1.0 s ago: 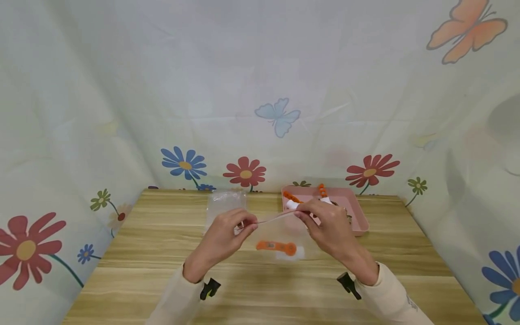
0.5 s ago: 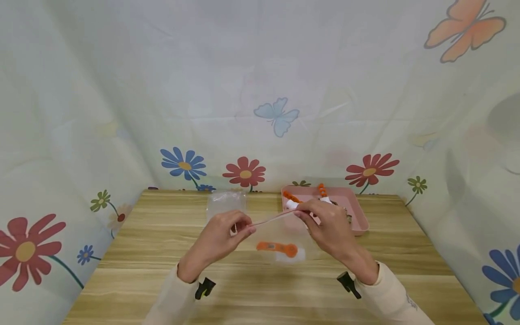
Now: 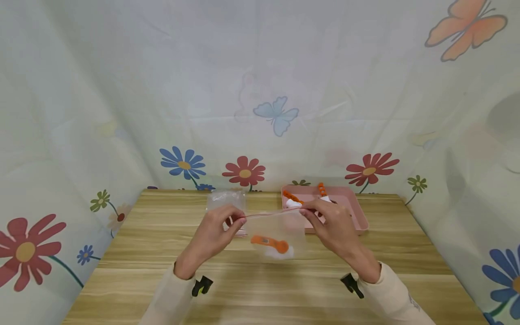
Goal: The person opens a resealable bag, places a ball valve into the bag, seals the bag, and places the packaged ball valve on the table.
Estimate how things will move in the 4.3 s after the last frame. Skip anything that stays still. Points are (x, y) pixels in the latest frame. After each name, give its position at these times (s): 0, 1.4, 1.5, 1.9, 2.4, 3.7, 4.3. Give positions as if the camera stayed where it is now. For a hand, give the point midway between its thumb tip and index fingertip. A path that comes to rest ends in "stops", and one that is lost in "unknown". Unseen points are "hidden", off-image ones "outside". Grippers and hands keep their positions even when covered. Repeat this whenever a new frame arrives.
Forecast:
clear zip bag containing a white and orange ball valve: (275, 237) (267, 225) (267, 224) (267, 220) (266, 216) stops
left hand: (250, 221) (249, 203) (249, 200) (250, 194) stops
right hand: (303, 211) (292, 199) (291, 195) (290, 189) (286, 185) (282, 190) (283, 185)

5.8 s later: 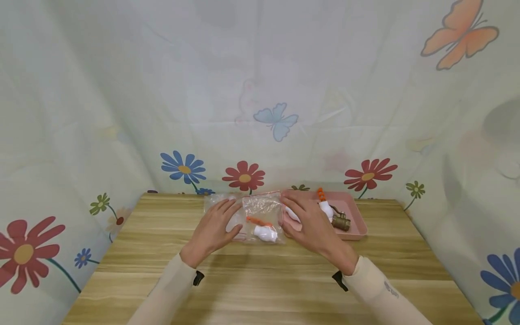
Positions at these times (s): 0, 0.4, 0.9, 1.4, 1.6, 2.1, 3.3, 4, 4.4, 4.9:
clear zip bag with red seal: (223, 216) (223, 216) (223, 216) (223, 216) (224, 215) (223, 217) (243, 216) (261, 208) (269, 208) (266, 210)
left hand: (246, 214) (241, 223) (238, 228) (236, 230) (235, 229) (233, 229) (245, 216) (264, 212) (271, 214) (271, 215)
right hand: (284, 209) (283, 222) (280, 233) (276, 239) (276, 240) (275, 239) (267, 229) (271, 222) (280, 219) (289, 220)

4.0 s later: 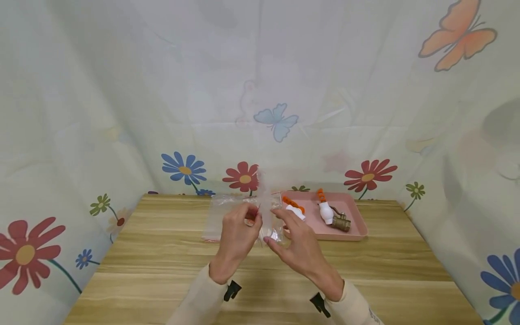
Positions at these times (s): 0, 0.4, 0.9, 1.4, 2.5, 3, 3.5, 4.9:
clear zip bag with red seal: (262, 208) (269, 208) (266, 210) (270, 213) (266, 227) (259, 238) (257, 239) (255, 239)
left hand: (264, 212) (271, 214) (271, 216) (261, 217) (260, 216) (258, 218) stops
right hand: (272, 223) (280, 219) (290, 220) (303, 220) (292, 223) (283, 235) (293, 217) (328, 193)

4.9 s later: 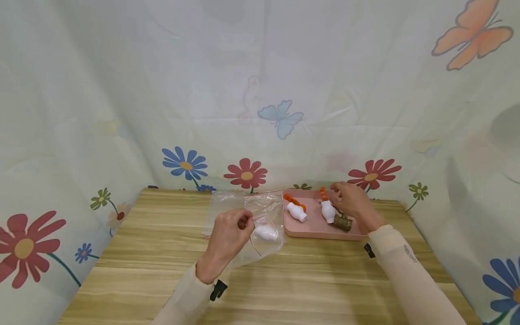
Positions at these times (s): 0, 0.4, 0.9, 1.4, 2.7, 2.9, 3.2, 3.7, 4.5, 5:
brass ball valve: (342, 221) (343, 221) (343, 221) (342, 221) (342, 223) (343, 224) (345, 224) (344, 223) (332, 215) (325, 208)
right hand: (331, 192) (334, 197) (332, 202) (331, 202) (330, 207) (333, 206) (335, 205) (339, 205) (337, 203) (331, 202)

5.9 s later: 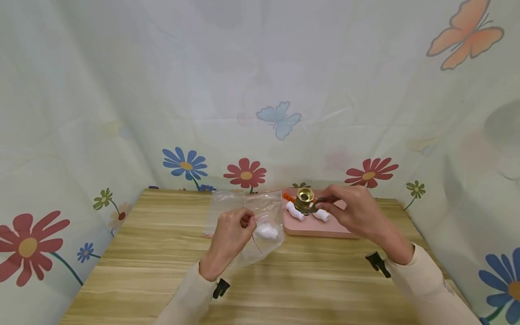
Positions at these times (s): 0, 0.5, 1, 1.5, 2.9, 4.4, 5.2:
clear zip bag with red seal: (258, 238) (258, 238) (260, 238) (261, 239) (263, 241) (268, 246) (264, 241)
brass ball valve: (306, 201) (297, 205) (285, 213) (277, 221) (269, 231) (268, 259) (259, 250)
left hand: (259, 217) (259, 216) (261, 215) (262, 214) (267, 217) (270, 219) (259, 211)
right hand: (321, 205) (316, 211) (304, 221) (294, 227) (276, 233) (278, 236) (290, 227)

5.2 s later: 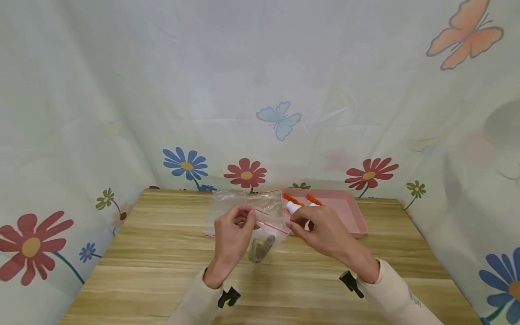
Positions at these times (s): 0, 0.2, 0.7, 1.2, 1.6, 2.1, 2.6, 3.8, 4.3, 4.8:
brass ball valve: (260, 249) (261, 245) (259, 246) (264, 245) (273, 249) (282, 254) stops
left hand: (260, 210) (258, 208) (257, 208) (257, 208) (254, 210) (253, 209) (271, 209) (285, 218) (283, 221) (279, 222)
right hand: (291, 226) (294, 228) (285, 228) (283, 223) (286, 220) (291, 219) (291, 216) (288, 217) stops

